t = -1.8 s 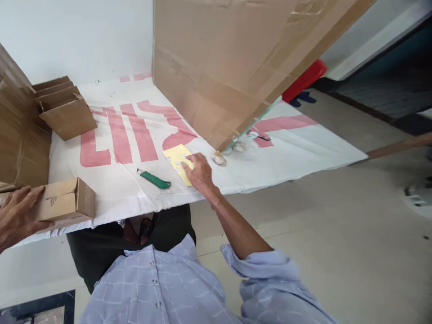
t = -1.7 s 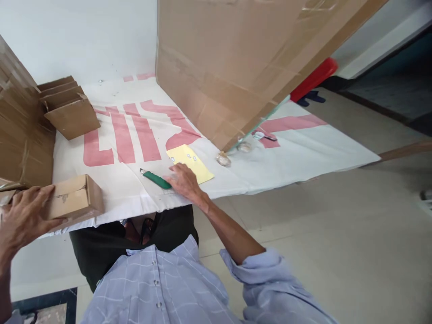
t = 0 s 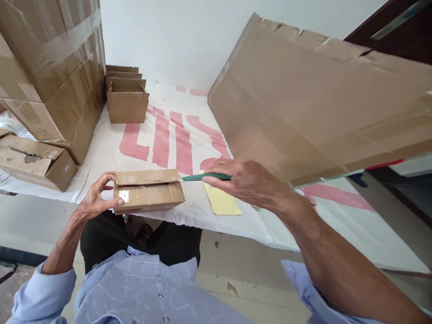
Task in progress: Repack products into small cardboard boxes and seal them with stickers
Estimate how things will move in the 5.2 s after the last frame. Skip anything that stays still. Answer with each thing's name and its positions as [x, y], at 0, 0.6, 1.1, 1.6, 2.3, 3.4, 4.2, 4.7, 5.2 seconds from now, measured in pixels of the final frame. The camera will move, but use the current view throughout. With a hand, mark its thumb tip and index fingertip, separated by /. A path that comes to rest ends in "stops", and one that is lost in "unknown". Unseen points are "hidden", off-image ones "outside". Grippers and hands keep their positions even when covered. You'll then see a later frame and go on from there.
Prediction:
green utility knife: [208, 177] [188, 206] stops
small cardboard box: [149, 190] [146, 185] [144, 185] [146, 186] [146, 195] [160, 182] [169, 183] [122, 182] [143, 188]
left hand: [123, 201]/[116, 186] [126, 203]/[121, 163] [128, 211]/[122, 165] [131, 210]/[128, 177] [126, 210]/[124, 172] [139, 215]/[116, 160] [152, 215]/[136, 163] [98, 196]/[92, 164] [113, 207]/[112, 164]
right hand: [202, 176]/[204, 180] [185, 181]/[179, 176] [162, 194]/[159, 188] [136, 194]/[132, 192] [159, 216]/[155, 223] [184, 177]/[183, 175] [197, 184]/[194, 182] [200, 179]/[182, 170] [177, 173]/[166, 180]

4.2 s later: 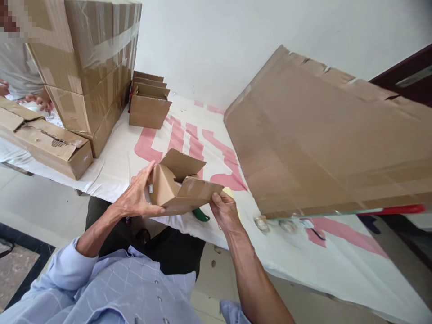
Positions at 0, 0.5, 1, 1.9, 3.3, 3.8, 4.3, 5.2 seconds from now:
small cardboard box: [182, 187] [136, 178] [159, 186] [154, 194] [153, 177] [153, 177] [153, 177] [157, 178]
pink and white product packet: hidden hidden [163, 188] [148, 197] [178, 121] [161, 129] [160, 136] [145, 125]
left hand: [165, 213]/[156, 161] [114, 186]/[110, 156] [128, 198]/[131, 158] [137, 213]/[136, 165] [170, 106]/[160, 113] [154, 115]/[150, 128] unknown
right hand: [211, 193]/[206, 191] [225, 184]/[204, 174] [201, 175]/[188, 181] [159, 201]/[149, 189] [216, 107]/[191, 118] unknown

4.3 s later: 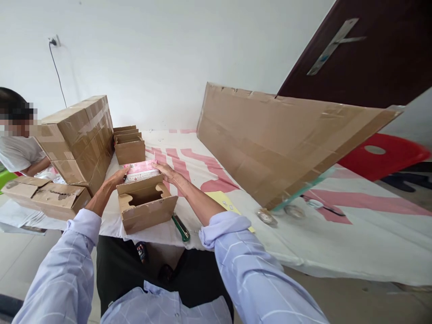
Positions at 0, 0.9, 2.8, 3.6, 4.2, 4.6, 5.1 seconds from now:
green utility knife: [180, 226] [180, 226] [180, 226] [180, 222] [197, 221] [199, 217] [192, 210]
small cardboard box: [146, 205] [148, 206] [132, 148] [130, 151] stops
pink and white product packet: [142, 171] [133, 165] hidden hidden hidden hidden hidden
small cardboard box with torn top: [61, 201] [61, 201] [61, 201] [70, 196] [101, 202] [113, 199] [116, 200]
right hand: [147, 162]/[148, 166] [164, 192]/[161, 190] unknown

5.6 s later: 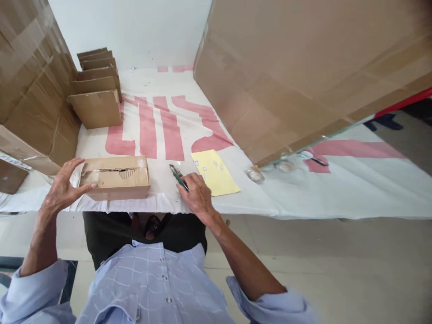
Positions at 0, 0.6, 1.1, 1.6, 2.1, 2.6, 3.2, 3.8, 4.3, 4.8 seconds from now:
green utility knife: [180, 179] [175, 178] [180, 178] [154, 169] [148, 177] [153, 178] [172, 168] [179, 168] [189, 176] hidden
small cardboard box with torn top: [115, 177] [124, 183] [131, 186] [133, 187] [130, 184] stops
scrap of clear tape: hidden hidden hidden [130, 164] [126, 180] [128, 181] [138, 152] [167, 156] [145, 131] [183, 162]
left hand: [98, 185]/[88, 161] [103, 195]/[95, 180] [109, 198]/[104, 179] [109, 194]/[111, 185] [104, 192]/[96, 172] [127, 176]/[126, 181] [142, 152]/[136, 153] [169, 156]/[163, 153] [152, 128]/[142, 134] [187, 161]/[176, 162]
right hand: [177, 185]/[176, 183] [164, 180]/[163, 176] [179, 183]/[181, 183] [144, 177]/[144, 174] [132, 188]/[139, 191] [143, 191]/[136, 188] [173, 176]/[172, 179] [185, 176]/[180, 179] [196, 179]/[192, 185] [188, 173]/[179, 161]

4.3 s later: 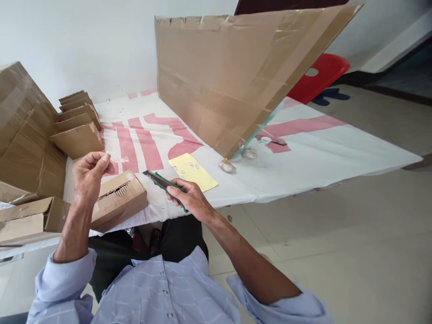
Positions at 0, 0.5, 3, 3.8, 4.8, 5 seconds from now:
green utility knife: [165, 185] hidden [249, 175] stops
small clear tape roll: [227, 167] [227, 167] [264, 160] [273, 164] [246, 157] [238, 156]
scrap of clear tape: [109, 158] [144, 176] hidden hidden hidden hidden
left hand: [113, 155]/[110, 160] [146, 175]/[141, 177] [290, 165]/[284, 146] [305, 169]/[313, 154] [263, 153]/[253, 143] [252, 143]/[248, 145]
right hand: [165, 188]/[166, 193] [156, 183]/[152, 175] [283, 150]/[262, 154] [287, 138]/[264, 153] [272, 153]/[245, 152] [259, 152]/[237, 153]

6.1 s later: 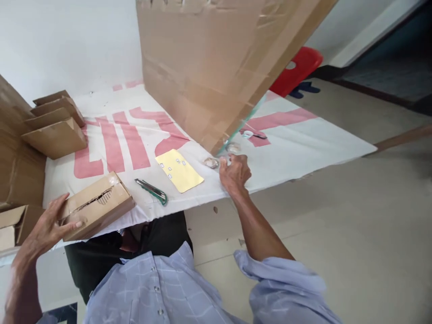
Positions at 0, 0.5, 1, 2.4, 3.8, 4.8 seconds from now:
green utility knife: [153, 191] [146, 193] [106, 200] [118, 190] [138, 202] hidden
small cardboard box with torn top: [96, 206] [97, 210] [101, 213] stops
left hand: [80, 219]/[70, 196] [82, 236]/[62, 223] [84, 233]/[75, 218] [86, 235]/[75, 213] [91, 225]/[76, 193] [67, 231]/[60, 214]
right hand: [219, 159]/[219, 158] [154, 197]/[156, 195] [123, 197]/[129, 193] [126, 189]/[130, 185] [120, 235]/[124, 238] [115, 214]/[124, 204]

